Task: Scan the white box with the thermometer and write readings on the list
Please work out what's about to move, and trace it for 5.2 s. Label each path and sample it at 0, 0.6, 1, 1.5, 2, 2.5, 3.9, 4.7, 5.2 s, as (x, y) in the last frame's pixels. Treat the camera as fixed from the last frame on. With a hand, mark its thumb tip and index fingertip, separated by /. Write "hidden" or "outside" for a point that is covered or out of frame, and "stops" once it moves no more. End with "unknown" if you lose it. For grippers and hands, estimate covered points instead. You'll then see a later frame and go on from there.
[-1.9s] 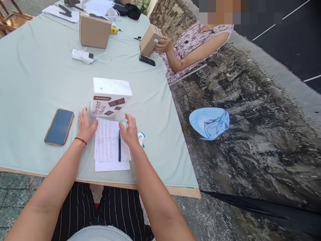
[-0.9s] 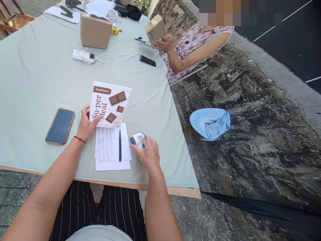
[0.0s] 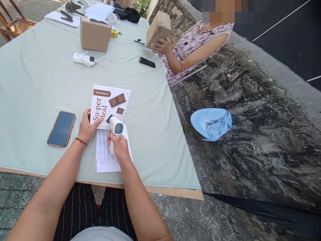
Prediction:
white and blue infrared thermometer: (115, 130) (115, 129) (128, 140) (144, 143) (143, 144) (146, 149) stops
black pen: (121, 147) (121, 147) (121, 147) (121, 147) (121, 147) (124, 148) (137, 171) stops
left hand: (102, 119)/(92, 109) (102, 120)/(92, 109) (101, 119)/(91, 109) (98, 119)/(89, 107) (99, 118)/(88, 104) (97, 124)/(91, 121) (111, 159)/(107, 126) (111, 159)/(110, 129) (111, 159)/(111, 129)
right hand: (110, 133)/(109, 135) (108, 133)/(108, 136) (120, 144)/(120, 145) (135, 147)/(135, 147) (138, 146)/(144, 142) (125, 143)/(121, 136) (118, 163)/(118, 165) stops

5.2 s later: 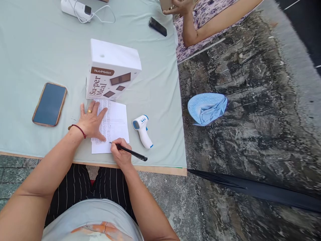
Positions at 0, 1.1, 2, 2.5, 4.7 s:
white and blue infrared thermometer: (143, 131) (143, 131) (143, 131) (136, 125) (131, 121)
black pen: (130, 152) (131, 151) (115, 130) (113, 127) (113, 127)
left hand: (105, 140)/(106, 109) (104, 141)/(106, 109) (90, 97)/(78, 82) (94, 95)/(82, 75) unknown
right hand: (114, 144)/(113, 146) (115, 144)/(114, 146) (121, 125)/(113, 115) (133, 131)/(139, 124) (125, 128)/(122, 122)

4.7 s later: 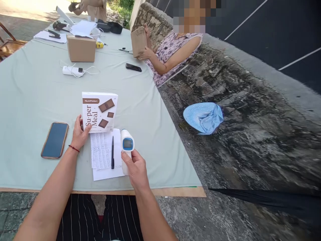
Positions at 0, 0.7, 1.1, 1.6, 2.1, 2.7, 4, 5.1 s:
white and blue infrared thermometer: (127, 146) (139, 155) stops
black pen: (112, 152) (112, 152) (112, 152) (113, 152) (115, 152) (114, 154) (139, 185) (134, 181)
right hand: (122, 153)/(120, 147) (119, 154)/(122, 141) (60, 151)/(56, 147) (106, 150)/(105, 147) (116, 153)/(111, 149) (118, 152)/(112, 150) (121, 172)/(121, 172) (117, 171)/(116, 175)

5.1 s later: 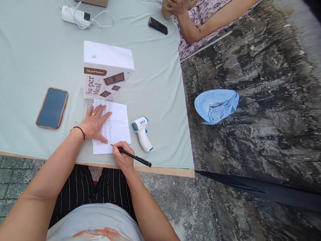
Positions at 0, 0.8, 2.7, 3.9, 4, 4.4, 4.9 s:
white Super Meal box: (106, 72) (106, 72) (104, 71) (111, 60) (112, 58) (114, 55) (115, 55)
white and blue infrared thermometer: (142, 133) (142, 133) (136, 128) (121, 100) stops
black pen: (132, 156) (131, 157) (98, 127) stops
right hand: (115, 146)/(114, 149) (115, 146)/(114, 149) (136, 133)/(144, 126) (115, 111)/(112, 111) (114, 110)/(112, 110) (113, 110)/(113, 107) (112, 111)/(113, 108)

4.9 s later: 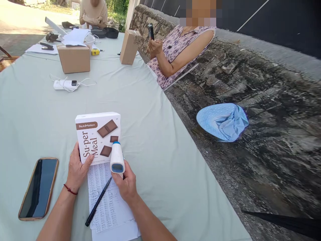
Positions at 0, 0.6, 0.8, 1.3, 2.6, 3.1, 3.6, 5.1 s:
white Super Meal box: (98, 138) (98, 138) (97, 139) (97, 139) (97, 141) (97, 141) (97, 140) (84, 139)
white and blue infrared thermometer: (117, 159) (117, 160) (117, 160) (117, 159) (117, 160) (117, 160) (117, 165) (128, 173)
left hand: (93, 153)/(85, 141) (93, 154)/(85, 141) (92, 155)/(84, 140) (93, 154)/(86, 142) (93, 153)/(87, 142) (94, 154)/(87, 143) (94, 153)/(86, 142) (87, 148)/(75, 136)
right hand: (112, 171)/(113, 164) (112, 171)/(113, 163) (112, 171)/(113, 164) (112, 172)/(113, 165) (112, 171)/(112, 167) (112, 171)/(113, 166) (113, 177)/(110, 177) (122, 177)/(121, 174)

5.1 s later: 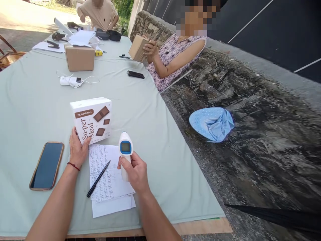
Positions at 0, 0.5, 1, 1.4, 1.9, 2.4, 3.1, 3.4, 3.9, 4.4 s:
white and blue infrared thermometer: (125, 150) (145, 156) (147, 164) stops
black pen: (99, 179) (99, 179) (97, 181) (108, 165) (144, 158) (135, 150) (130, 149) stops
left hand: (90, 137)/(79, 126) (87, 138)/(82, 129) (84, 139)/(78, 129) (84, 139)/(79, 137) (112, 154)/(110, 148) (113, 164)/(108, 143) (113, 166)/(110, 151) stops
right hand: (120, 157)/(119, 157) (141, 160)/(145, 158) (115, 171)/(105, 168) (119, 164)/(116, 164) (126, 150)/(127, 150) (120, 144)/(121, 145) (118, 148)/(118, 150) stops

